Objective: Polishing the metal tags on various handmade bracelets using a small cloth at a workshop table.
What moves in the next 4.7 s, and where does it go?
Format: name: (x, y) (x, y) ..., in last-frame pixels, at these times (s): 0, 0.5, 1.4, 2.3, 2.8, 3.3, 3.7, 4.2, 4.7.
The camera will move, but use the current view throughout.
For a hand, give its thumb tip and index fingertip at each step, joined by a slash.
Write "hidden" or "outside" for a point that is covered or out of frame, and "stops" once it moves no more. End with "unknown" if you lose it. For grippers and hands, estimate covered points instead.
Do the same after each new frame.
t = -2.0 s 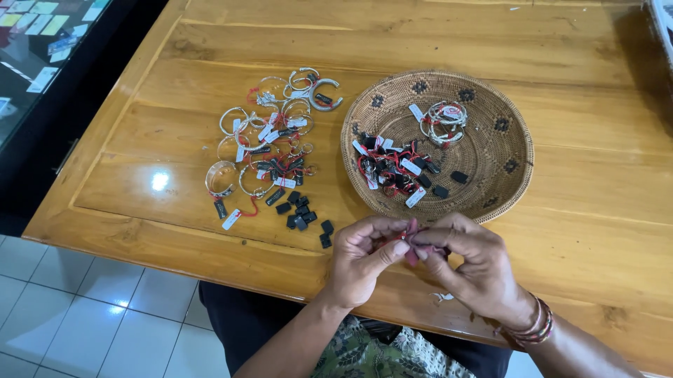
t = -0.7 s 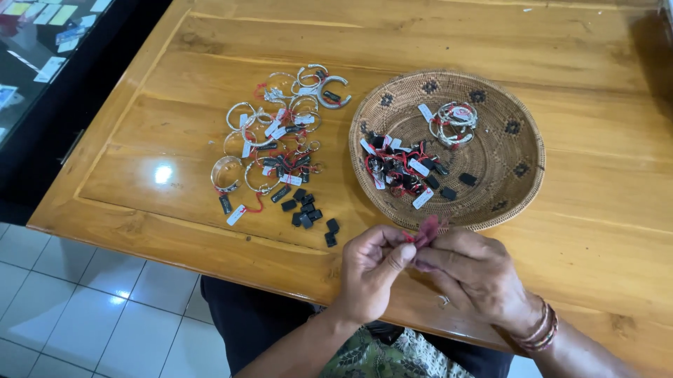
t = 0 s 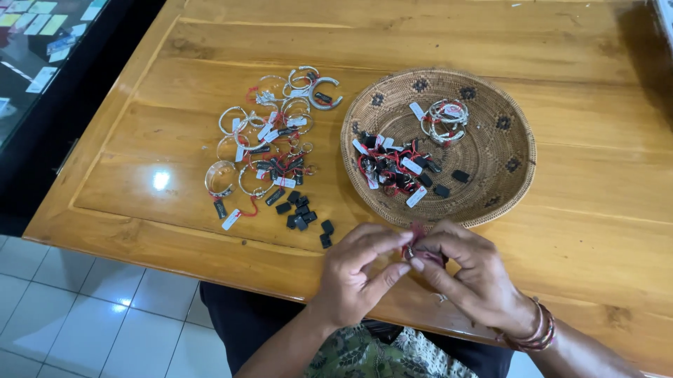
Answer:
left hand: (409, 267)/(407, 236) (407, 265)/(407, 247) (409, 261)/(408, 245) (408, 259)/(404, 243) (411, 267)/(412, 240) (403, 259)/(404, 246) (406, 260)/(406, 243) (404, 262)/(403, 245) (402, 268)/(402, 251)
right hand: (415, 262)/(415, 257) (420, 269)/(412, 252) (423, 266)/(414, 251) (418, 252)/(414, 244) (422, 251)/(415, 259) (412, 270)/(409, 250) (415, 262)/(405, 265) (415, 259)/(404, 266) (414, 268)/(402, 271)

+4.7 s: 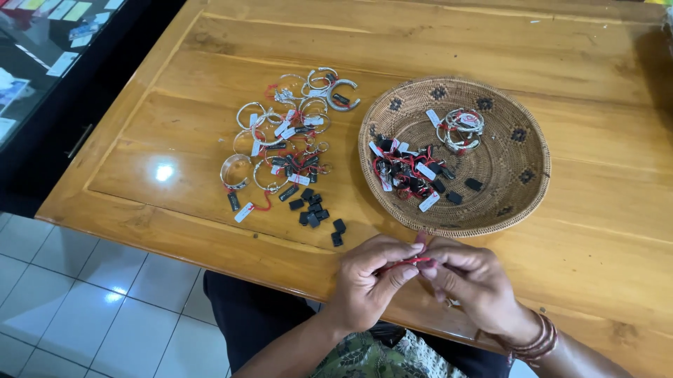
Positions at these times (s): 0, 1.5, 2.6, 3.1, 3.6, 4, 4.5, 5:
maroon polishing cloth: (425, 250) (503, 171) (475, 190) (473, 194) (500, 204) (496, 209) (499, 221) (476, 244)
silver ring with red string: (415, 261) hidden hidden hidden (325, 167) stops
silver ring with red string and white tag: hidden hidden hidden hidden (431, 156) (472, 191) (469, 198) (448, 174)
left hand: (415, 268)/(416, 253) (349, 146)/(357, 148) (408, 145)/(416, 130) (401, 162)/(407, 151) (437, 167)/(459, 136) (481, 206)/(495, 175) (470, 194)/(473, 194) (441, 175)/(445, 171)
right hand: (427, 270)/(414, 272) (525, 178)/(520, 180) (495, 202)/(488, 191) (489, 199)/(481, 193) (523, 196)/(502, 201) (479, 202)/(478, 192) (472, 217)/(476, 205) (448, 249)/(445, 242)

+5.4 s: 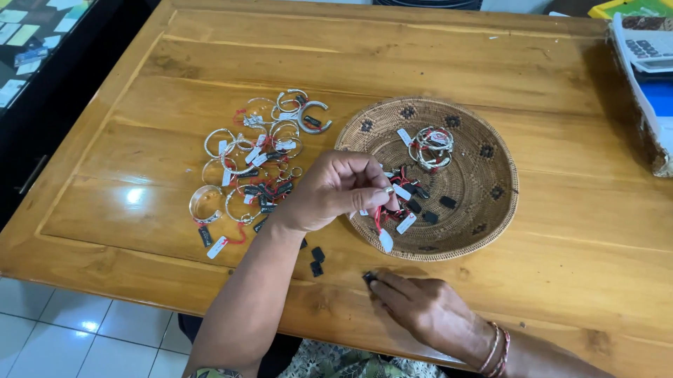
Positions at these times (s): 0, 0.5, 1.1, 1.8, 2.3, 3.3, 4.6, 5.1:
maroon polishing cloth: (461, 258) (467, 243) (444, 229) (457, 232) (450, 232) (447, 227) (448, 233) (463, 227)
silver ring with red string and white tag: (388, 192) (410, 189) (433, 201) (442, 215) (438, 210) (439, 209) (448, 210) (450, 218)
left hand: (386, 197)/(379, 197) (409, 204)/(410, 198) (428, 207)/(431, 207) (451, 231)/(447, 231) (446, 222)/(446, 217) (443, 215)/(442, 215) (441, 206)/(441, 216) (457, 226)/(455, 236)
right hand: (379, 300)/(370, 280) (464, 235)/(445, 224) (452, 220)/(453, 215) (462, 215)/(455, 208) (452, 223)/(450, 210) (449, 209)/(446, 201) (462, 214)/(455, 217) (461, 208)/(452, 222)

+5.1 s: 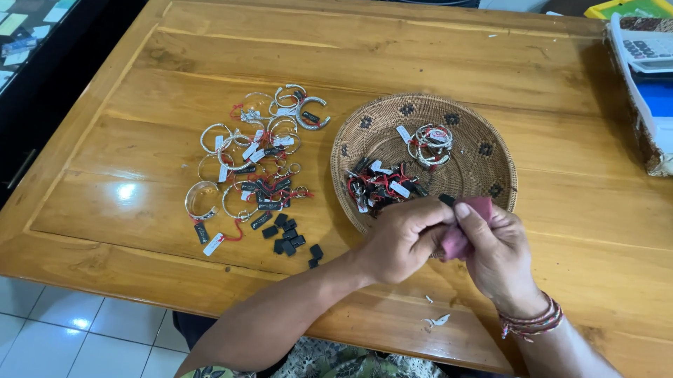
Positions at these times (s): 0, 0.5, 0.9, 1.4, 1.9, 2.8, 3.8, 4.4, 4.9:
maroon polishing cloth: (463, 227) (465, 225) (445, 236) (447, 239) (448, 246) (446, 245) (444, 245) (444, 250) (464, 234)
left hand: (458, 226)/(456, 236) (446, 218)/(450, 227) (443, 208)/(448, 218) (443, 210)/(445, 226) (446, 218)/(448, 230) (447, 220)/(455, 229) (450, 225)/(460, 247) (446, 216)/(454, 235) (445, 217)/(449, 234)
right hand: (462, 208)/(452, 222) (472, 214)/(460, 225) (443, 222)/(445, 227) (460, 215)/(449, 232) (463, 217)/(453, 226) (461, 207)/(448, 211) (461, 210)/(454, 227) (445, 221)/(444, 206) (491, 195)/(473, 192)

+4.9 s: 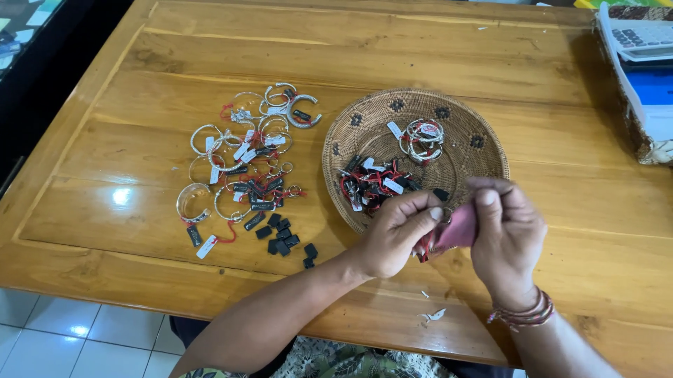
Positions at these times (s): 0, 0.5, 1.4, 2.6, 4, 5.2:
maroon polishing cloth: (457, 228) (439, 224) (443, 222) (458, 212) stops
silver ring with red string and white tag: (445, 215) (427, 211) (427, 223) (442, 198) (442, 212) (440, 211)
left hand: (438, 211)/(443, 229) (433, 200)/(441, 219) (436, 212)/(441, 227) (444, 208)/(444, 218) (441, 207)/(448, 218) (442, 207)/(443, 208)
right hand: (483, 188)/(465, 186) (442, 215)/(441, 195) (442, 220)/(446, 211) (454, 200)/(449, 199) (453, 204)/(444, 217) (452, 212)/(450, 209)

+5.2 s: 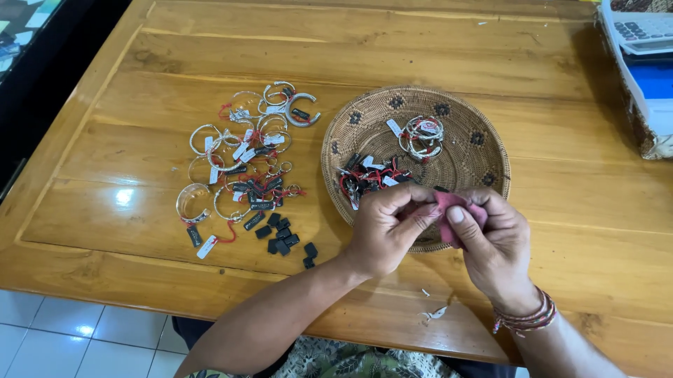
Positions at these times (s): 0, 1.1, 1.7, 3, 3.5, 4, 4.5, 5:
maroon polishing cloth: (457, 214) (459, 217) (491, 215) (443, 229) (450, 229) (446, 231) (457, 223) (452, 226)
left hand: (439, 205)/(440, 206) (443, 216)/(441, 227) (435, 205)/(440, 210) (435, 218)/(438, 222) (444, 228)/(441, 233) (445, 215)/(447, 221) (449, 217)/(447, 223) (449, 216)/(443, 227)
right hand: (451, 210)/(448, 207) (455, 209)/(445, 222) (499, 204)/(484, 206) (447, 210)/(450, 230) (446, 208)/(451, 234) (437, 216)/(449, 231) (455, 198)/(451, 230) (452, 198)/(444, 217)

